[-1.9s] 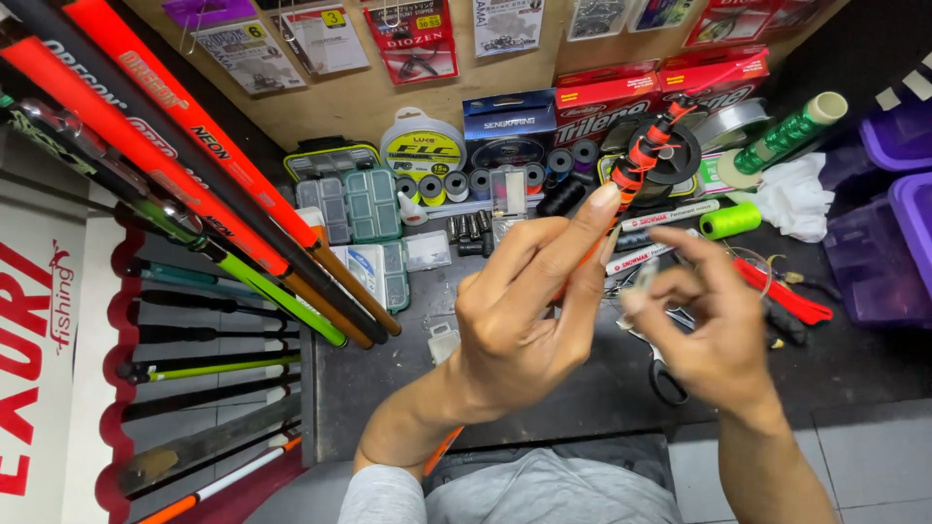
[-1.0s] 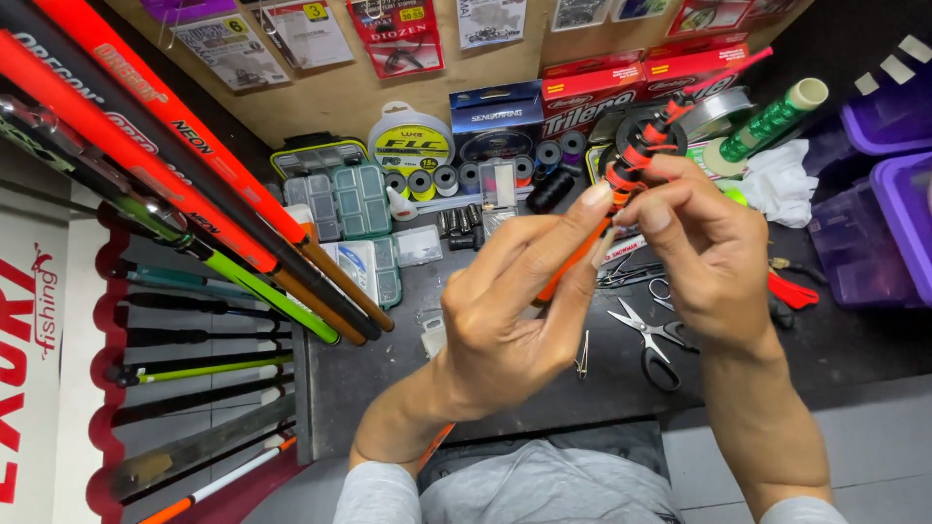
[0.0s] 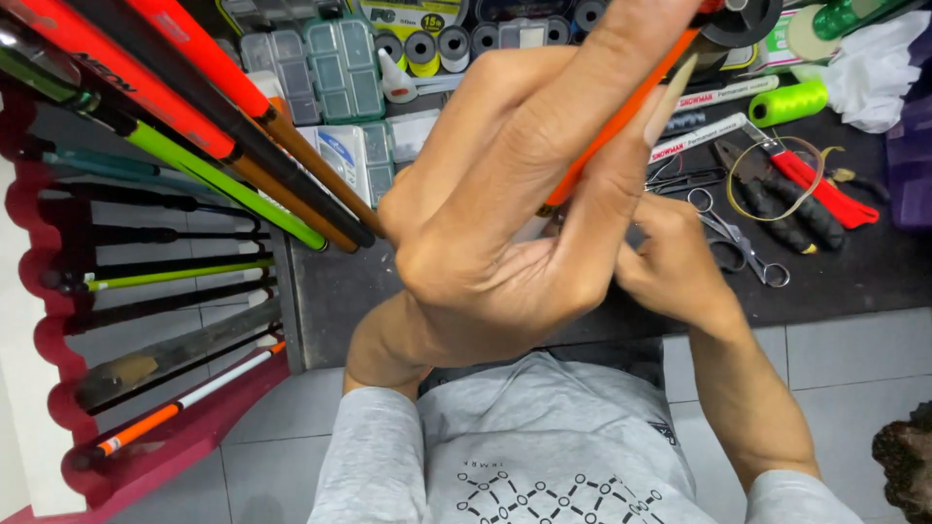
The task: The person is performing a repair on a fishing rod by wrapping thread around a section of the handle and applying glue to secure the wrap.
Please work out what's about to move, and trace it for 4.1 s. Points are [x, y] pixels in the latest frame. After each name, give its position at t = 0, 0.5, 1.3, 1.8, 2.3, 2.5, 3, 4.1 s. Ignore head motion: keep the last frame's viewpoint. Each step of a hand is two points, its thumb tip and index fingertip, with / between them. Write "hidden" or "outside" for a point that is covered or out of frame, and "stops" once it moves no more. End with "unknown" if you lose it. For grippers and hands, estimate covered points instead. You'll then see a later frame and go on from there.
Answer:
orange and white telescopic fishing rod: [561, 196] [557, 201] [560, 198] [693, 215] [673, 165] [670, 153] [683, 179] [674, 196]
black wrapping thread: hidden hidden hidden hidden [829, 121] [865, 154] [865, 147] hidden
left hand: [615, 99]/[635, 29] [643, 96]/[658, 35] [638, 100]/[659, 19] [752, 160]/[855, 125] [848, 263]/[795, 54] [854, 223]/[816, 64] [736, 132]/[825, 77] [727, 143]/[843, 82]
right hand: [612, 231]/[605, 233] [594, 220]/[588, 224] [615, 197]/[609, 210] outside [801, 138]/outside [839, 175]/outside [829, 151]/outside [852, 13]/outside

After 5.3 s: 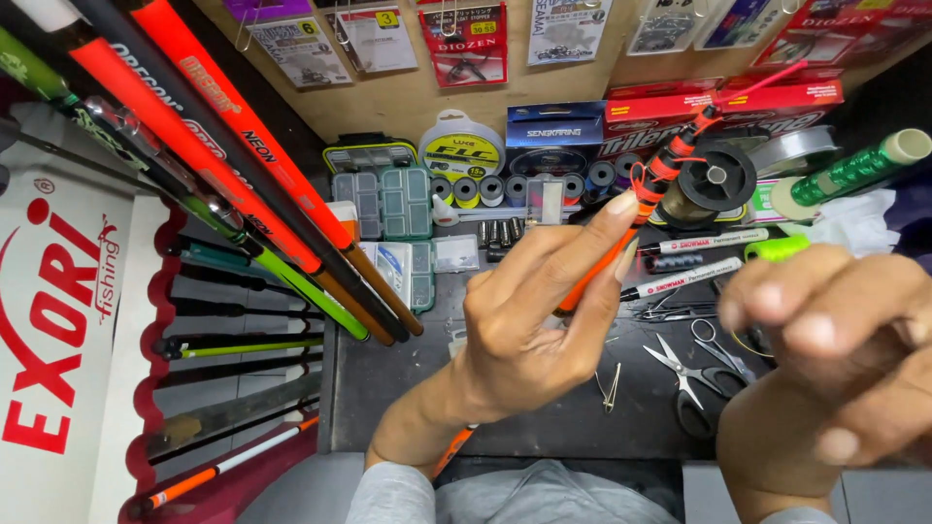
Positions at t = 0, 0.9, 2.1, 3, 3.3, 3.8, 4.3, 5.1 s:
orange and white telescopic fishing rod: [569, 303] [593, 318] [596, 306] [594, 303] [595, 330] [570, 325] [554, 304] [583, 304]
black wrapping thread: hidden [845, 244] [789, 233] [817, 228] [802, 230] [853, 197] [858, 232] [819, 231]
left hand: [619, 253]/[619, 212] [641, 269]/[652, 233] [641, 292]/[673, 287] [660, 305]/[622, 271] [642, 278]/[674, 287] [608, 258]/[663, 273] [622, 288]/[607, 249] [635, 313]/[636, 262]
right hand: [822, 457]/[833, 430] [782, 288]/[764, 220] [746, 274]/[718, 219] [748, 273]/[743, 210] [744, 269]/[737, 235] [766, 249]/[773, 186] [784, 275]/[776, 237] [761, 273]/[743, 235]

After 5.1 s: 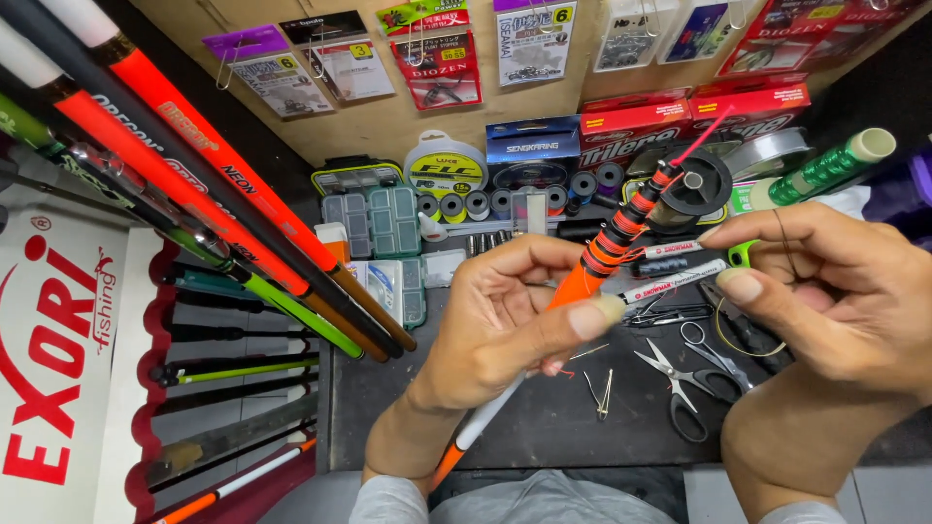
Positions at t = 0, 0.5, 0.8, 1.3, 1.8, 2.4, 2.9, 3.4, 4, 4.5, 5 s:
orange and white telescopic fishing rod: [553, 313] [566, 320] [570, 340] [574, 327] [572, 328] [570, 328] [579, 347] [586, 333] [594, 333] [595, 352] [565, 341]
black wrapping thread: [781, 230] [771, 237] [763, 237] [768, 238] [761, 240] [755, 240] [753, 238] [759, 236] [743, 257] [719, 280] [759, 273]
left hand: [602, 320]/[603, 270] [621, 320]/[623, 274] [614, 297]/[642, 299] [642, 320]/[603, 290] [623, 315]/[609, 292] [625, 312]/[605, 302] [635, 307]/[654, 304] [654, 323]/[636, 300] [653, 333]/[637, 307] [652, 313]/[631, 294] [622, 324]/[620, 294]
right hand: [728, 274]/[711, 237] [716, 280]/[704, 240] [714, 280]/[697, 237] [719, 284]/[700, 237] [714, 280]/[701, 256] [715, 281]/[690, 247] [716, 284]/[699, 231] [728, 284]/[706, 231] [717, 275]/[706, 287] [723, 286]/[695, 290] [711, 298]/[702, 242]

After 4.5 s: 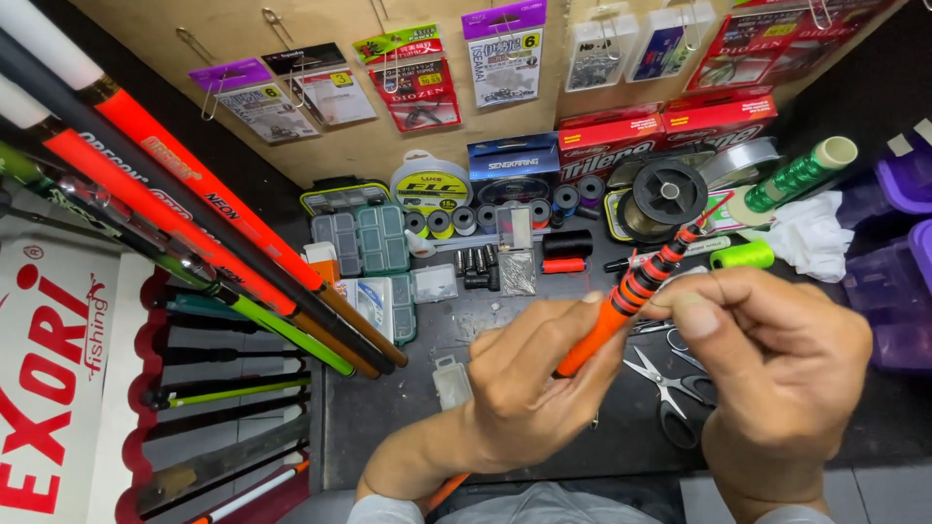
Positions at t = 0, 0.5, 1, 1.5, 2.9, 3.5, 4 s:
orange and white telescopic fishing rod: [568, 364] [540, 354] [549, 368] [504, 437] outside outside outside
black wrapping thread: [684, 291] [718, 284] [751, 280] [694, 334] [720, 452] [732, 459] [704, 419]
left hand: [621, 324]/[599, 307] [592, 336]/[592, 307] [626, 381]/[601, 318] [560, 419]/[522, 395] outside/[552, 495] outside [537, 491]/[553, 473]
right hand: [686, 297]/[664, 301] [674, 309]/[666, 255] [680, 320]/[695, 238] [668, 360]/[669, 333] [677, 475]/[671, 446] [676, 490]/[679, 439] [669, 437]/[665, 426]

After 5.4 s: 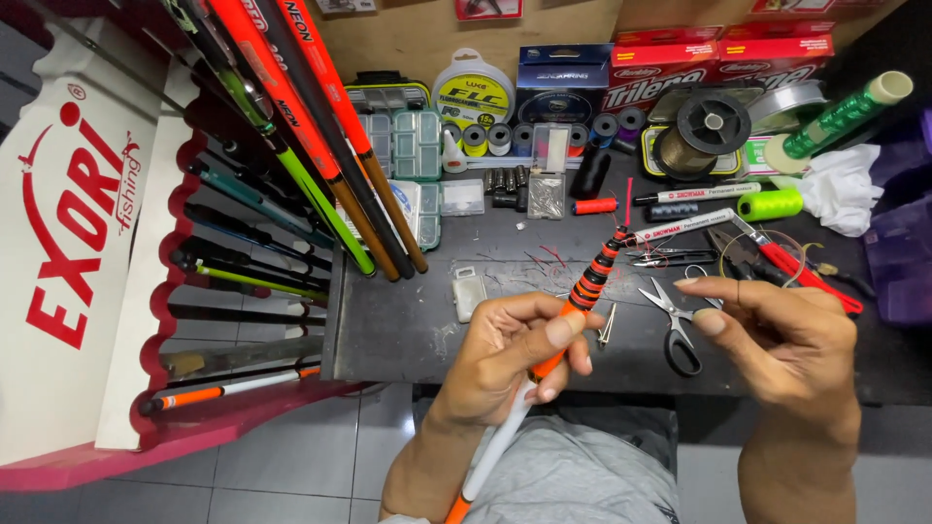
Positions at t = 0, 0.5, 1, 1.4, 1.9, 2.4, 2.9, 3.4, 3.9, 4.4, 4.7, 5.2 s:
orange and white telescopic fishing rod: [539, 371] [540, 353] [547, 330] [546, 332] [548, 346] [538, 335] [547, 342] [551, 343] [550, 342] [557, 346] [558, 345] [567, 352]
black wrapping thread: [737, 293] [720, 277] [720, 259] [716, 280] [701, 283] [710, 275] [695, 270] [690, 266] [681, 270] [677, 267] [662, 268] hidden
left hand: [570, 325]/[592, 333] [563, 299]/[598, 317] [586, 315]/[580, 295] [585, 315]/[558, 302] [580, 318]/[567, 314] [581, 322]/[549, 303] [582, 312]/[561, 313] [588, 318]/[562, 309] [589, 316]/[563, 309] [588, 314]/[580, 320] [584, 310]/[607, 306] [589, 309]/[625, 328]
right hand: [696, 315]/[690, 286] [683, 299]/[676, 282] [678, 290]/[675, 263] [678, 303]/[676, 290] [670, 297]/[663, 286] [679, 288]/[673, 282] [664, 289]/[654, 278] [655, 286]/[646, 271] [653, 287]/[642, 278] [649, 285]/[639, 278] [639, 287]/[630, 278] [632, 285]/[601, 286]

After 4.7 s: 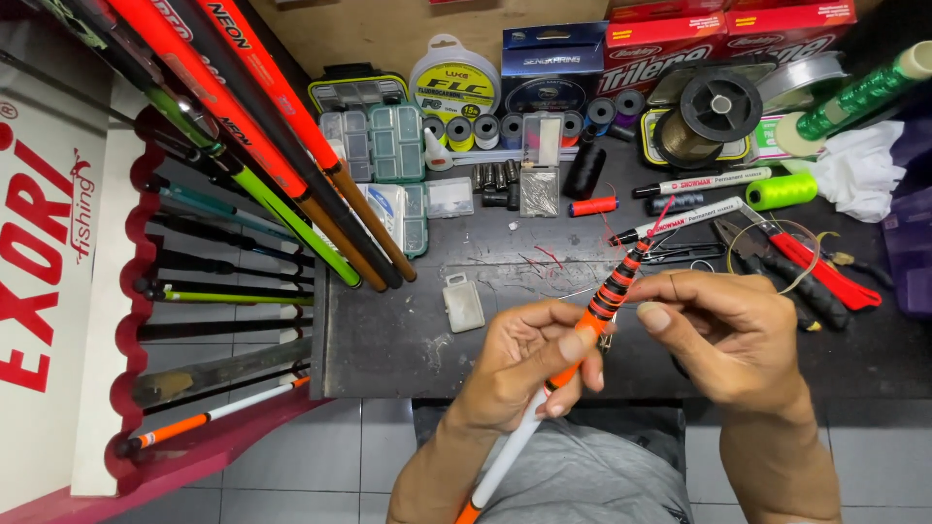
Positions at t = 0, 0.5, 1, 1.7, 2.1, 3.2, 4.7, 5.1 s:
orange and white telescopic fishing rod: [556, 378] [567, 384] [570, 379] [577, 381] [580, 379] [531, 342] [512, 339] [508, 339]
black-handled scissors: [677, 319] [677, 319] [677, 319] [677, 319] [677, 319] [677, 319] [601, 353] [612, 334]
left hand: [584, 340]/[610, 333] [589, 336]/[630, 354] [587, 332]/[599, 349] [603, 342]/[564, 258] [522, 300]/[511, 259] [561, 291]/[561, 253] [531, 296]/[567, 264] [528, 292]/[564, 262]
right hand: [645, 309]/[635, 297] [638, 314]/[602, 308] [637, 297]/[607, 300] [651, 303]/[617, 293] [656, 301]/[624, 292] [736, 261]/[705, 271] [639, 393]/[569, 349] [630, 380]/[590, 331]

